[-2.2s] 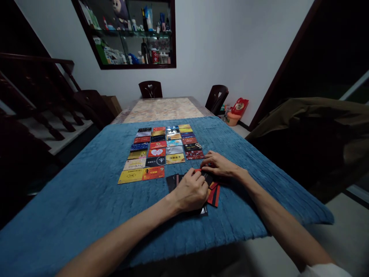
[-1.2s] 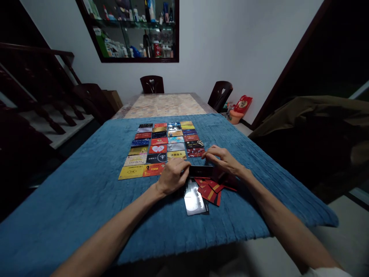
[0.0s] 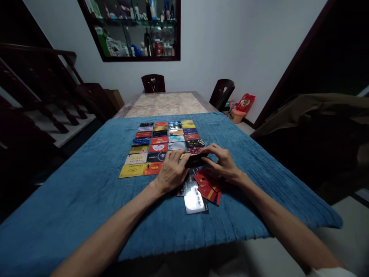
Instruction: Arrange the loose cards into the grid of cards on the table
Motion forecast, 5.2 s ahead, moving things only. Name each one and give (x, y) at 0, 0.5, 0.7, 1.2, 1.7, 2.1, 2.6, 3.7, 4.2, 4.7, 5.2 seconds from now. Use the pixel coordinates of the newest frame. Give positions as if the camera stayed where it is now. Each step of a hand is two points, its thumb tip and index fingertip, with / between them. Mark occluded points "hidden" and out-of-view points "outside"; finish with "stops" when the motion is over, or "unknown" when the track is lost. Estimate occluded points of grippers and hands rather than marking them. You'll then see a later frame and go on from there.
dark gray card with central lettering: (195, 160) (196, 157) (194, 156) (187, 158) (180, 160) (177, 163) stops
left hand: (187, 165)/(191, 155) (189, 165)/(193, 153) (186, 163)/(191, 151) (178, 162)/(184, 152) (171, 164)/(177, 154) (170, 165)/(176, 160) (170, 164)/(176, 160) (172, 167)/(178, 163) (172, 168)/(174, 164) (166, 170)/(171, 169) (166, 167)/(171, 168)
right hand: (202, 157)/(199, 154) (201, 156)/(198, 152) (199, 159)/(196, 151) (193, 162)/(187, 149) (186, 164)/(180, 154) (184, 170)/(180, 158) (184, 168)/(180, 160) (185, 167)/(181, 162) stops

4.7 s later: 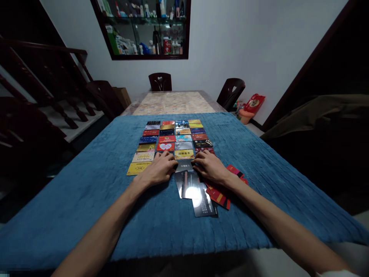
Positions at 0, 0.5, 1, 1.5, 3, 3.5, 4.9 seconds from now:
black card with stripe and text: (190, 185) (190, 185) (190, 185) (190, 185) (192, 192) (190, 188) (185, 180)
left hand: (174, 170)/(178, 168) (173, 166)/(178, 167) (175, 168)/(178, 167) (177, 169)/(181, 168) (180, 199)/(190, 190) (179, 203)/(187, 195) (177, 176)/(183, 173)
right hand: (193, 167)/(190, 164) (192, 166)/(190, 162) (192, 166)/(191, 163) (193, 166)/(191, 162) (193, 173)/(191, 176) (195, 175)/(192, 177) (193, 177)/(185, 174)

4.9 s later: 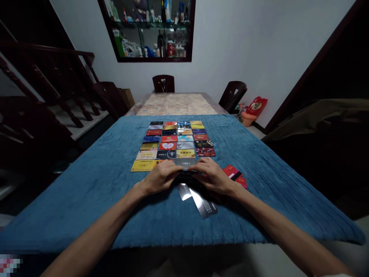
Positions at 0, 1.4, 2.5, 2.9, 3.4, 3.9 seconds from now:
black card with stripe and text: (186, 176) (183, 167) (172, 146) (163, 132) (158, 122) (157, 121)
left hand: (178, 173)/(185, 171) (173, 166)/(181, 161) (163, 153)/(171, 142) (155, 138)/(161, 130) (152, 126)/(156, 122) (151, 125)/(155, 122)
right hand: (194, 175)/(186, 172) (194, 170)/(187, 159) (180, 154)/(176, 142) (170, 138)/(167, 129) (164, 127)/(162, 120) (161, 124)/(160, 119)

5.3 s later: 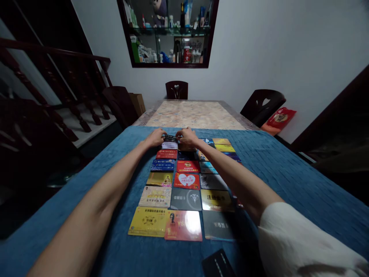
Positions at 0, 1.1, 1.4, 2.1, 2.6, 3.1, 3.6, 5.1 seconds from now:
glossy black card with white text: (219, 265) (219, 265) (219, 265) (219, 265) (218, 272) outside (205, 273) (204, 234)
left hand: (164, 137)/(167, 136) (189, 176)/(191, 178) (200, 205)/(203, 206) (216, 273)/(238, 270) outside outside outside (202, 271)/outside
right hand: (179, 138)/(176, 138) (201, 167)/(197, 168) (213, 188)/(210, 190) (237, 240)/(232, 241) outside outside outside outside/(219, 269)

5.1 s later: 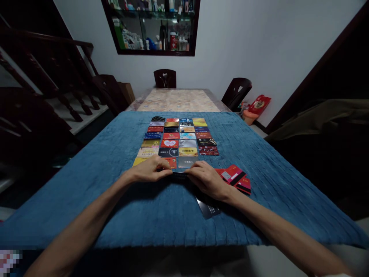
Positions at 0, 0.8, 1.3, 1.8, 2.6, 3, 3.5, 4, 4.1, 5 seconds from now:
glossy black card with white text: (179, 172) (181, 175) (181, 172) (181, 171) (184, 164) (183, 167) (182, 160) (172, 139) (169, 136) (160, 118)
left hand: (172, 172)/(165, 179) (172, 176)/(178, 177) (171, 169)/(175, 171) (171, 169)/(177, 167) (173, 170)/(181, 155) (173, 171)/(180, 157) (172, 164)/(178, 151) (161, 143)/(169, 132) (159, 139)/(167, 129) (152, 120)/(158, 115)
right hand: (188, 175)/(182, 174) (189, 175)/(182, 170) (187, 177)/(181, 164) (189, 174)/(183, 163) (193, 170)/(189, 156) (192, 172)/(187, 157) (192, 164)/(184, 150) (180, 144)/(175, 134) (177, 141)/(173, 131) (163, 121)/(164, 115)

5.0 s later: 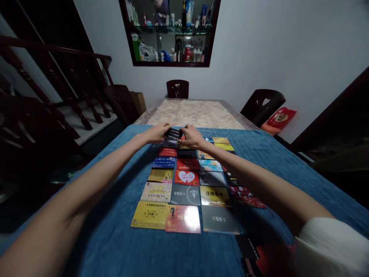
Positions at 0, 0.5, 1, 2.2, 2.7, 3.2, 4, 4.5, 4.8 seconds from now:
left hand: (164, 138)/(172, 132) (164, 136)/(172, 132) (164, 138)/(171, 136) (165, 140)/(168, 137) (164, 139)/(169, 138) (165, 140)/(169, 138) (164, 135)/(167, 133) (182, 149)/(182, 153) (201, 169)/(202, 173)
right hand: (178, 141)/(180, 133) (176, 138)/(179, 134) (176, 139)/(178, 137) (177, 139)/(177, 137) (178, 139)/(177, 137) (178, 140)/(176, 137) (182, 139)/(179, 137) (191, 146)/(193, 148) (213, 167)/(213, 169)

